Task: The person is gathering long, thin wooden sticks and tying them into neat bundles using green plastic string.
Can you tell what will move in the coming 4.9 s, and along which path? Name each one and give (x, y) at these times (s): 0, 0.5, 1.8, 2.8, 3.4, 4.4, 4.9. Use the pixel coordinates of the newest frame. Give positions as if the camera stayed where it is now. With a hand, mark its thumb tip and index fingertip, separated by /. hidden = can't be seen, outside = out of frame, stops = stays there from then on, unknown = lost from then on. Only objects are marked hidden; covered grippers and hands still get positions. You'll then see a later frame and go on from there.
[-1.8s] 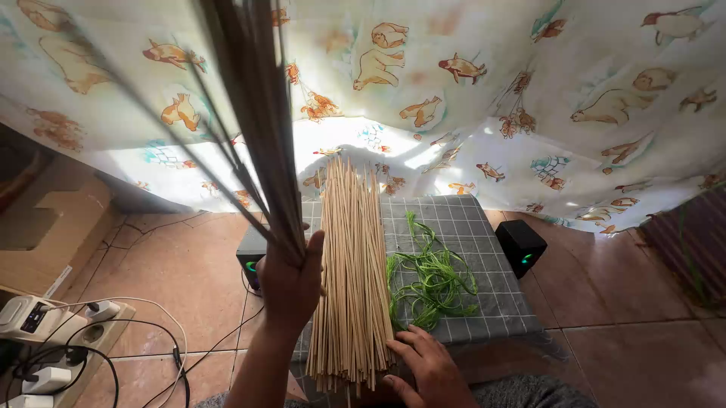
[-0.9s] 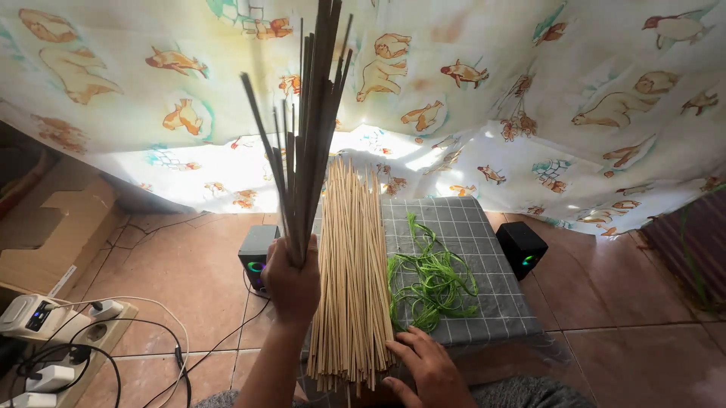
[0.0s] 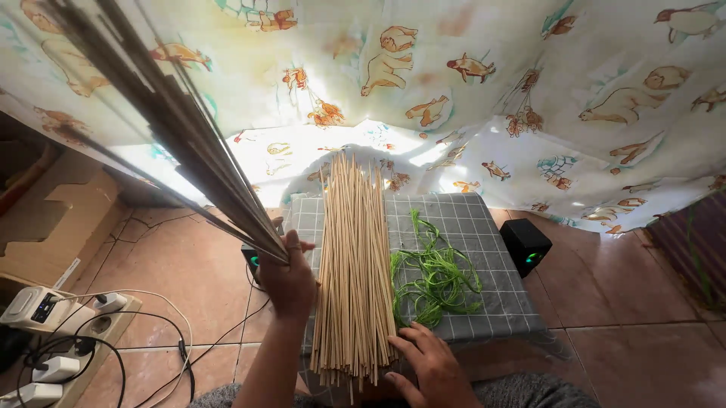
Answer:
bundle of thin wooden sticks: (204, 164) (222, 145) (286, 158) (311, 173) (347, 211) (349, 214) (349, 217)
small bunch of thin wooden sticks: hidden hidden hidden hidden (386, 274) (402, 271) (402, 263)
left hand: (292, 236)/(280, 220) (304, 232)/(292, 229) (312, 239)/(308, 250) (340, 260)/(336, 269) (372, 281)/(375, 284) (374, 283)/(376, 283) (372, 283)/(371, 297)
right hand: (389, 376)/(391, 339) (390, 374)/(390, 337) (389, 377)/(391, 340) (401, 345)/(410, 326) (402, 353)/(419, 312) (413, 359)/(438, 310) (416, 371)/(445, 310)

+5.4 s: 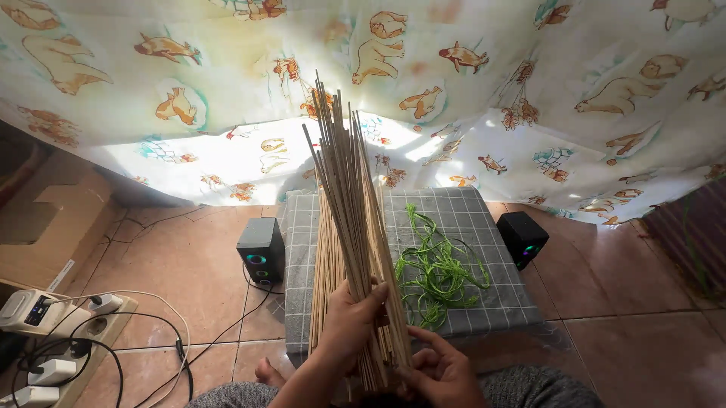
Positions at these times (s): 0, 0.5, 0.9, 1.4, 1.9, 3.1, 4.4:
bundle of thin wooden sticks: (352, 232) (357, 238) (365, 234) (445, 216) (434, 175) (427, 178) (340, 193)
green plastic string: hidden hidden hidden hidden hidden (430, 289) (494, 284)
small bunch of thin wooden sticks: (381, 249) (386, 232) hidden hidden hidden hidden hidden
left hand: (383, 288)/(381, 289) (389, 295)/(397, 294) (396, 296)/(400, 276) (422, 343)/(423, 333) (386, 310)/(389, 307) (418, 290)/(412, 298) (381, 270)/(379, 267)
right hand: (402, 376)/(409, 330) (402, 374)/(399, 341) (406, 374)/(394, 348) (400, 313)/(435, 230) (403, 310)/(434, 212) (431, 276)/(430, 259) (537, 277)/(537, 264)

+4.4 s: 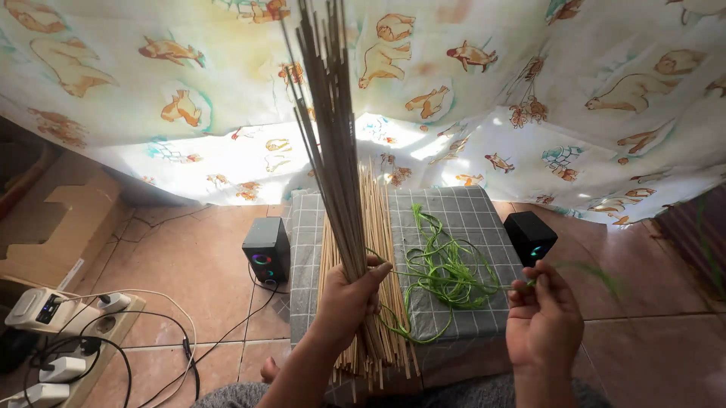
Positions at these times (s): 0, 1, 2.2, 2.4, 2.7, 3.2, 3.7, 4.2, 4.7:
bundle of thin wooden sticks: (343, 193) (290, 208) (287, 259) (285, 284) (242, 333) (261, 369) (253, 357) (212, 261) (231, 301)
green plastic string: (499, 286) (389, 273) (410, 289) (413, 292) (441, 285) (397, 310) (382, 318) (412, 300) (456, 353)
left hand: (384, 270)/(382, 268) (369, 266)/(374, 281) (397, 362)/(398, 337) (400, 360)/(397, 340) (389, 353)/(374, 341) (443, 389)/(435, 347) (436, 368)/(437, 347) (377, 282)/(364, 274) (416, 341)/(403, 342)
right hand: (543, 279)/(543, 265) (383, 331)/(372, 323) (414, 357)/(419, 344) (436, 360)/(426, 336) (487, 305)/(471, 295) (429, 352)/(431, 319) (425, 354)/(415, 357) (431, 360)/(425, 343) (447, 276)/(434, 271)

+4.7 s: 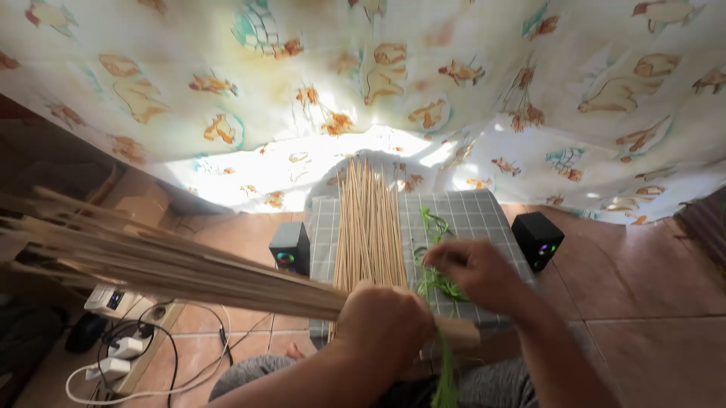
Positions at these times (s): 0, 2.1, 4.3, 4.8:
bundle of thin wooden sticks: (250, 286) (218, 326) (233, 358) (270, 375)
green plastic string: (440, 334) (387, 314) (402, 336) (437, 381)
left hand: (405, 324)/(394, 324) (358, 314)/(360, 298) (377, 346)/(365, 349) (408, 372)/(386, 383)
right hand: (432, 267)/(422, 263) outside unknown

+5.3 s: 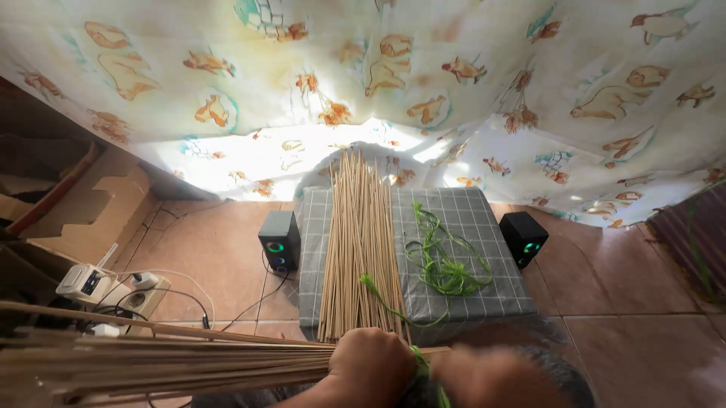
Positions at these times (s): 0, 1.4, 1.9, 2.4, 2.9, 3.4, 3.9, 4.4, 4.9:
bundle of thin wooden sticks: (250, 363) (388, 354) (386, 361) (376, 367) (391, 358) (395, 353) (396, 363) (390, 350) (387, 351)
green plastic string: (417, 358) (404, 276) (394, 282) (396, 292) (410, 287) (413, 284) (412, 267) (411, 284) (409, 301)
left hand: (393, 362)/(376, 366) (410, 274)/(408, 267) (428, 300)/(428, 293) (386, 298)/(374, 313) (393, 305)/(395, 312) (408, 272)/(408, 275) (427, 289)/(428, 280) (426, 289)/(430, 274) (393, 284)/(385, 287)
right hand: (452, 373)/(441, 361) (427, 295)/(416, 284) (407, 301)/(401, 280) (407, 299)/(408, 284) (414, 302)/(428, 274) (415, 300)/(426, 274) (409, 297)/(412, 281) (418, 300)/(415, 286) (410, 302)/(406, 281)

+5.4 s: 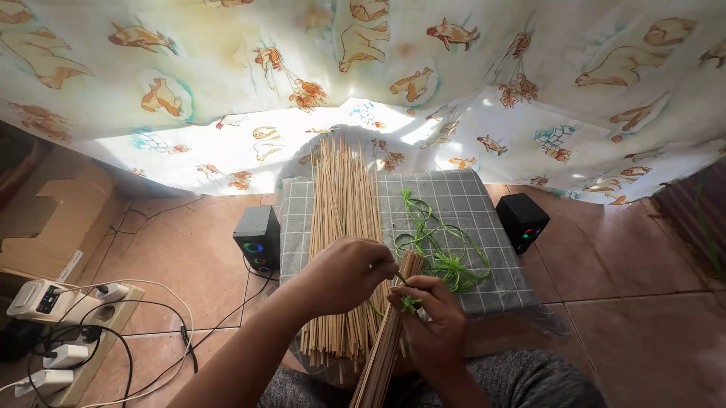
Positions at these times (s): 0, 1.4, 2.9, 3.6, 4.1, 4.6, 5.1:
green plastic string: (408, 299) (420, 292) (419, 282) (401, 297) (405, 304) (406, 301) (400, 313)
left hand: (391, 270)/(384, 279) (399, 294)/(407, 297) (413, 293)/(423, 282) (395, 307)/(398, 305) (395, 295)/(401, 304) (397, 296)/(403, 307) (400, 287)/(401, 301)
right hand: (395, 307)/(394, 293) (412, 299)/(415, 290) (432, 282)/(427, 283) (411, 307)/(417, 287) (391, 320)/(405, 288) (412, 314)/(403, 297) (405, 324)/(398, 307)

